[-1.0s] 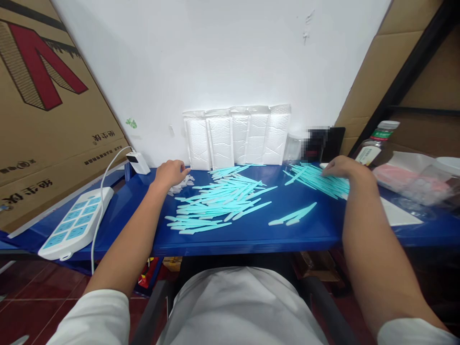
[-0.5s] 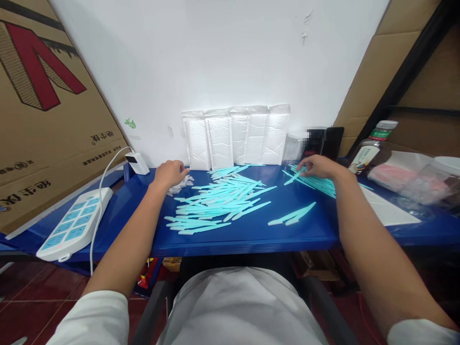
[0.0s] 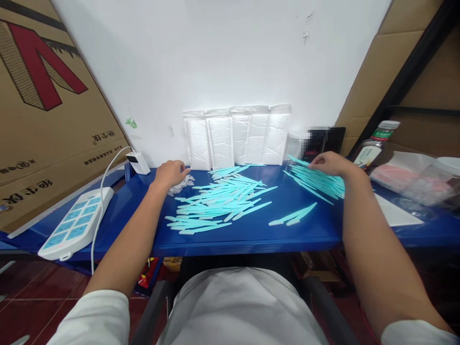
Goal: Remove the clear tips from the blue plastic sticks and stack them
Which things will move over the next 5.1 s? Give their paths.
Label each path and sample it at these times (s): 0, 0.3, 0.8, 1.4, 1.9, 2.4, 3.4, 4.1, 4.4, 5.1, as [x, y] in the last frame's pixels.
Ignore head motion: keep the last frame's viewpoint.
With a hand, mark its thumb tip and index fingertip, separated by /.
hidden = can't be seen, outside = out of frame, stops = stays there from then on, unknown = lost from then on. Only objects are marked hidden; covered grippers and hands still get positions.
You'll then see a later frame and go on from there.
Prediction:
blue plastic stick: [302, 162] [310, 168] hidden hidden hidden hidden hidden hidden hidden hidden
blue plastic stick: [287, 218] [287, 218] [287, 218] [287, 218] [287, 218] [287, 218] [254, 182] [228, 162] [225, 163] [232, 174]
blue plastic stick: [302, 214] [302, 214] [302, 214] [302, 214] [302, 214] [302, 214] [255, 179] [243, 157] [244, 158] [239, 172]
left hand: [190, 170]/[183, 173] [191, 171]/[183, 173] [191, 170]/[183, 173] [191, 171]/[184, 173] [191, 171]/[184, 174] [191, 171]/[184, 173] [216, 169]/[212, 175] [223, 167]/[224, 177] [224, 171]/[225, 175] [226, 178]/[228, 179]

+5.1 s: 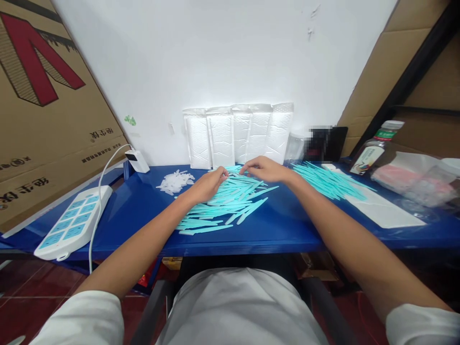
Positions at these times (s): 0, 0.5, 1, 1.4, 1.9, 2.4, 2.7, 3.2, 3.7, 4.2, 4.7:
blue plastic stick: [240, 172] [232, 174] [231, 175] [233, 176] [301, 158] [309, 160] [311, 166] hidden hidden hidden hidden
blue plastic stick: [264, 191] [264, 191] [264, 191] [264, 191] [264, 191] [264, 191] [264, 191] [264, 191] [259, 192] [246, 179] [245, 177]
left hand: [227, 177]/[228, 178] [229, 175]/[224, 178] [227, 177]/[223, 181] [228, 179]/[223, 182] [188, 163]/[182, 168] [190, 168]/[185, 172] [189, 169]/[182, 173] [186, 171]/[180, 174] [199, 170]/[195, 173] [228, 178]/[225, 183] [230, 177]/[227, 183]
right hand: [247, 172]/[241, 177] [237, 176]/[235, 175] [236, 177]/[239, 179] [239, 179]/[240, 182] [305, 163]/[306, 164] [313, 165]/[317, 166] [316, 169]/[320, 170] [276, 175]/[274, 171] [261, 196]/[264, 193] [256, 190]/[264, 191] [259, 179]/[259, 179]

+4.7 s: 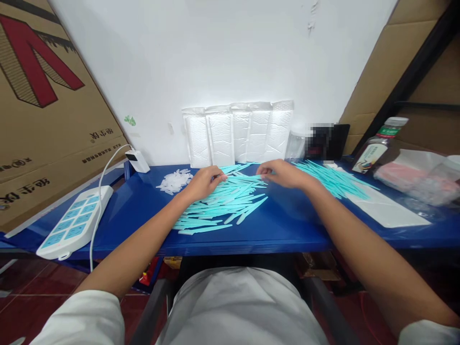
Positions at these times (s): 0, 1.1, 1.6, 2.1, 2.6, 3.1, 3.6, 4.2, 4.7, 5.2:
blue plastic stick: [244, 176] [237, 178] [297, 152] hidden hidden hidden hidden hidden hidden hidden
blue plastic stick: hidden hidden hidden hidden hidden [240, 176] [245, 169] [247, 162] [249, 160] [244, 173]
left hand: [228, 177]/[225, 183] [234, 181]/[231, 183] [191, 163]/[188, 168] [186, 171]/[178, 174] [213, 175]/[211, 177] [231, 180]/[227, 185] [228, 180]/[226, 184] [232, 183]/[228, 186] [231, 181]/[231, 182] [232, 183]/[233, 184]
right hand: [258, 178]/[258, 178] [244, 181]/[245, 185] [300, 159]/[303, 161] unknown

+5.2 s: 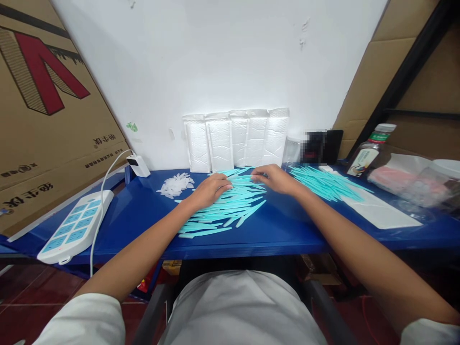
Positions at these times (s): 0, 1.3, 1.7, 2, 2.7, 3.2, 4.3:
blue plastic stick: [243, 177] [242, 179] [240, 183] [238, 183] [237, 182] [237, 180] [313, 162]
left hand: [231, 187]/[233, 188] [238, 194]/[235, 197] [236, 191]/[233, 195] [235, 190]/[232, 193] [232, 187]/[228, 190] [234, 186]/[229, 189] [224, 178]/[224, 182]
right hand: [251, 177]/[252, 182] [250, 179]/[249, 182] [245, 195]/[242, 186] [243, 191]/[242, 188] [243, 188]/[242, 186] [242, 183]/[243, 187] [315, 173]/[318, 170]

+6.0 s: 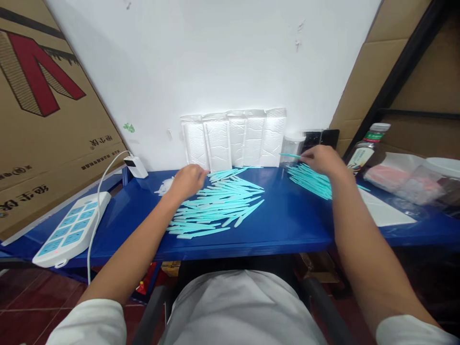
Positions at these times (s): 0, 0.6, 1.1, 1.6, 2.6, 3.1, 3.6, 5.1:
blue plastic stick: [278, 171] [303, 168] hidden hidden hidden hidden hidden hidden
blue plastic stick: hidden hidden hidden hidden [234, 180] [241, 177] [242, 175] [247, 181]
left hand: [208, 172]/[204, 179] [185, 177]/[182, 175] [184, 174]/[180, 175] [213, 180]/[212, 179] [222, 182]/[217, 188] [222, 182]/[220, 183] [231, 188]/[228, 188] [236, 192]/[234, 192]

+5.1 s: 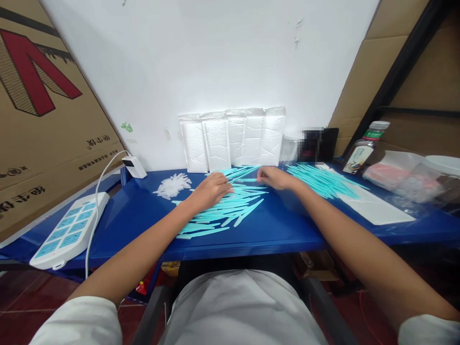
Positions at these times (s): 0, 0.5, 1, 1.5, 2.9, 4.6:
blue plastic stick: [247, 180] [252, 179] [247, 177] [243, 180] [237, 180] [314, 164]
left hand: [235, 192]/[233, 192] [241, 201]/[238, 199] [238, 198]/[234, 197] [238, 198]/[234, 197] [238, 202]/[228, 202] [223, 180]/[215, 190]
right hand: [257, 180]/[259, 181] [250, 172]/[254, 174] [258, 159]/[254, 162] [250, 185]/[243, 181] [247, 176]/[240, 179] [321, 171]/[321, 169]

